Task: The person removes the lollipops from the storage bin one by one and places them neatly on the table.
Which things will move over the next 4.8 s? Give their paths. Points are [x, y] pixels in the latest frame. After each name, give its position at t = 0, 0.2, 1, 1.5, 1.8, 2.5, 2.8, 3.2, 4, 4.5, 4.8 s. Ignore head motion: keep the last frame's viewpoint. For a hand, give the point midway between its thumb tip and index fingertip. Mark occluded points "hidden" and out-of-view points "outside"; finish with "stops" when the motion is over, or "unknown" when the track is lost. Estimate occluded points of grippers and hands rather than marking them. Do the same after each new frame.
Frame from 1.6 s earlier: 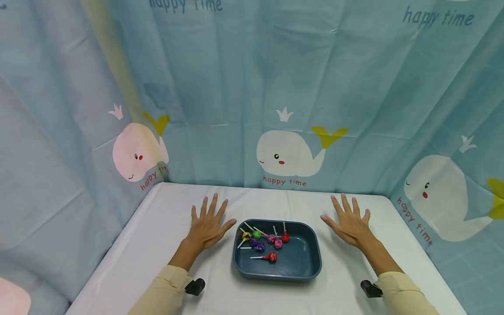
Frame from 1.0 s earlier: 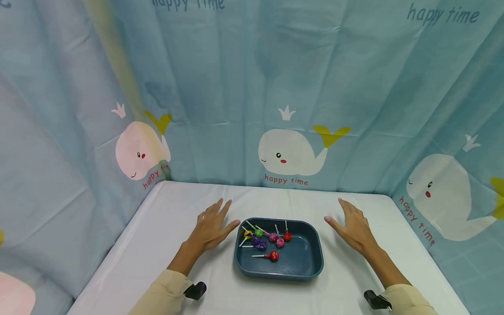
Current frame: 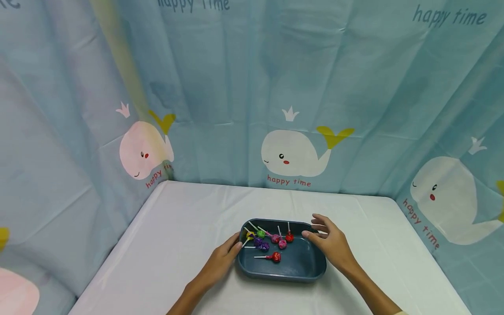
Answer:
red lollipop: [290, 236] [290, 236] [290, 236] [290, 236] [290, 234] [290, 237] [290, 238] [291, 234] [306, 231] [318, 232] [328, 233]
right hand: [304, 224] [301, 226] [289, 231] [286, 235] [285, 238] [284, 242] [283, 242] [286, 237] [303, 231] [314, 231] [324, 233]

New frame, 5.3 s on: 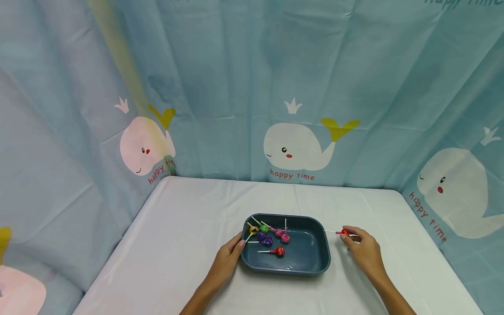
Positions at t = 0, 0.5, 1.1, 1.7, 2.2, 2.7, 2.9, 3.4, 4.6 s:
red lollipop: [343, 233] [350, 237] [354, 238] stops
right hand: [340, 234] [346, 238] [353, 240] [352, 240] [352, 236] [343, 230] [338, 228] [324, 227] [292, 229]

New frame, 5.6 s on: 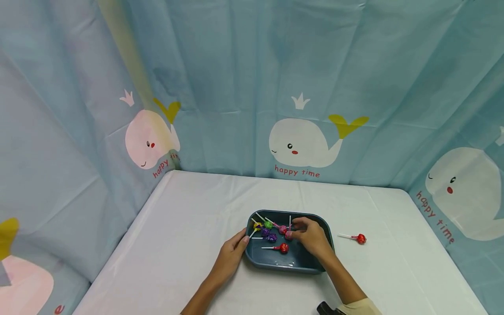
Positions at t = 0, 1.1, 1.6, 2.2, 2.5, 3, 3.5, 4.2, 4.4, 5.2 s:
pink lollipop: [289, 234] [291, 233] [298, 232] [314, 230] [322, 230] [333, 234] [347, 237] [359, 244] [361, 246] [365, 251]
right hand: [286, 229] [286, 234] [291, 232] [308, 229] [315, 228] [328, 229] [343, 235] [355, 243] [357, 245] [362, 250]

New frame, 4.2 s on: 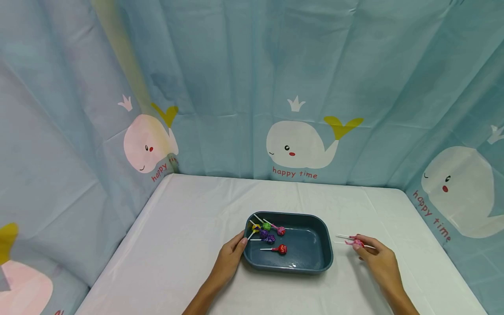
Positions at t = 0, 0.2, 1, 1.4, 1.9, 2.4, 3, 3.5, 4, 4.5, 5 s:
right hand: [352, 243] [355, 245] [360, 250] [359, 250] [360, 249] [360, 245] [351, 239] [340, 235] [325, 236] [309, 235] [292, 238]

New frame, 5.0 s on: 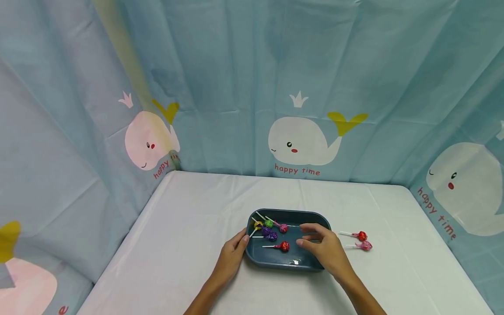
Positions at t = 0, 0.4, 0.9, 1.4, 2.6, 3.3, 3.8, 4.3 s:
red lollipop: [283, 247] [283, 247] [283, 247] [283, 247] [301, 236] [320, 240] [340, 241] [354, 246]
right hand: [294, 236] [286, 237] [280, 242] [278, 247] [295, 237] [314, 239] [334, 238] [349, 243]

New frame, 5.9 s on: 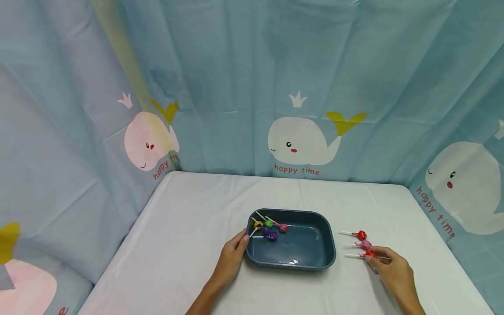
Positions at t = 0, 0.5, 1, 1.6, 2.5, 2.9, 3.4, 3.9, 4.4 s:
right hand: [367, 256] [367, 255] [369, 251] [359, 243] [332, 231] [320, 227] [303, 226] [292, 225] [285, 225]

